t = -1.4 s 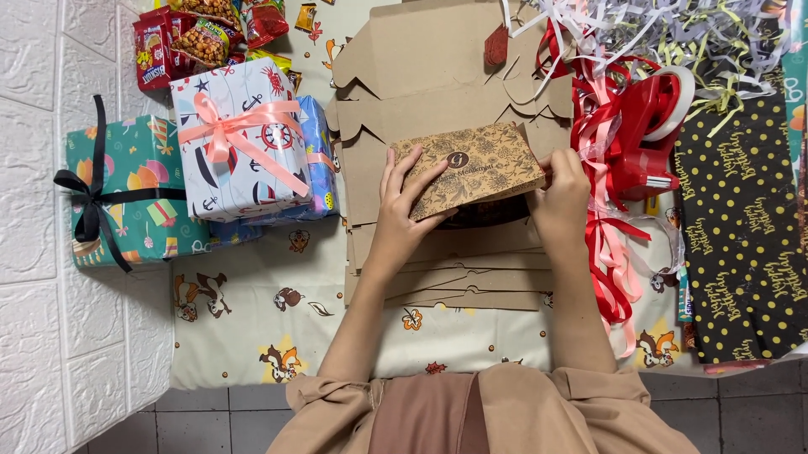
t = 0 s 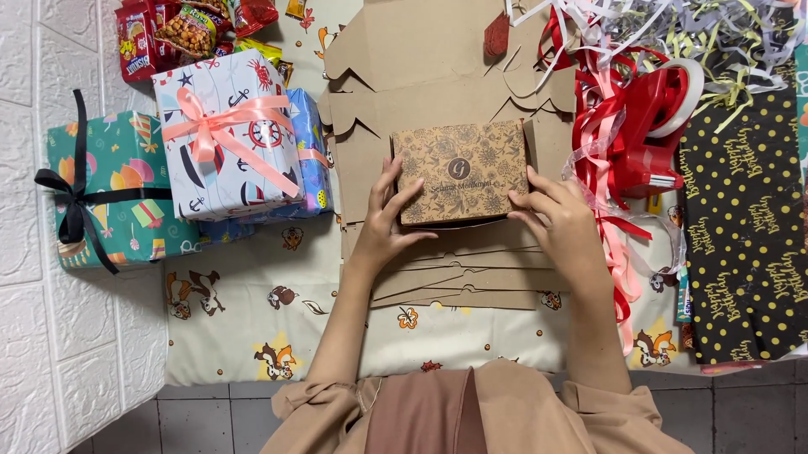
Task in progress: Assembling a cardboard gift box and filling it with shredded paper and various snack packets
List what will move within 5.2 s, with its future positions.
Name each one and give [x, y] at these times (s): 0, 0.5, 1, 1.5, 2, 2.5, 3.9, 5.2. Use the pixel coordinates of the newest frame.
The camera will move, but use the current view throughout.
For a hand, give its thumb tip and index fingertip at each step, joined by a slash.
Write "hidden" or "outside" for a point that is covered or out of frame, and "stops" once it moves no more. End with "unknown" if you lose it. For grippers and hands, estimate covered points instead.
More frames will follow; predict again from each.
floral printed cardboard gift box: [461, 173] [461, 168] [459, 158] [460, 162] [462, 157] [461, 157] [463, 124] [463, 124]
left hand: [440, 236]/[424, 180] [435, 224]/[421, 182] [437, 210]/[417, 172] [438, 221]/[414, 167] [434, 205]/[422, 166] [439, 213]/[388, 159] [506, 201]/[515, 192] [678, 243]/[704, 237]
right hand: [510, 213]/[510, 199] [502, 215]/[548, 150] [493, 204]/[494, 169] [483, 219]/[526, 159] [486, 197]/[489, 177] [482, 216]/[542, 158] [675, 193]/[691, 168] outside

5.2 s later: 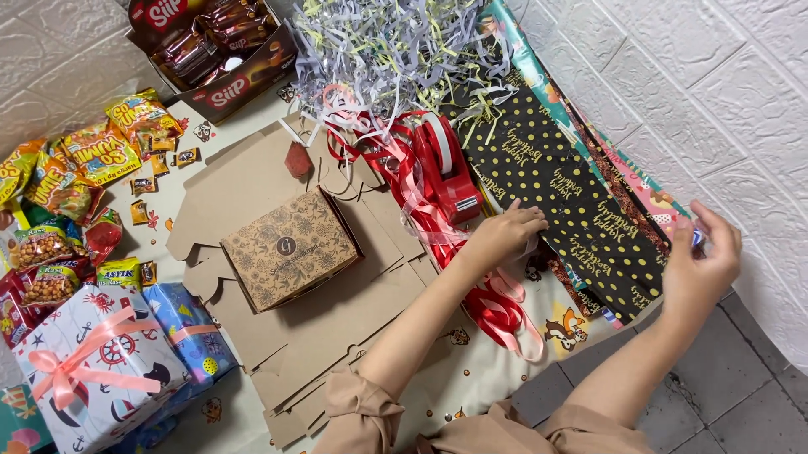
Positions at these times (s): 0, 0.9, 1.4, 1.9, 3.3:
floral printed cardboard gift box: [290, 250] [290, 250] [290, 250] [290, 250] [246, 213]
black and gold birthday wrapping paper: [564, 195] [567, 174] [512, 179] [424, 187] [390, 218]
left hand: [530, 236]/[542, 222] [513, 231]/[527, 203] [519, 215]/[530, 169] [349, 185]/[315, 158] [229, 269]/[202, 250]

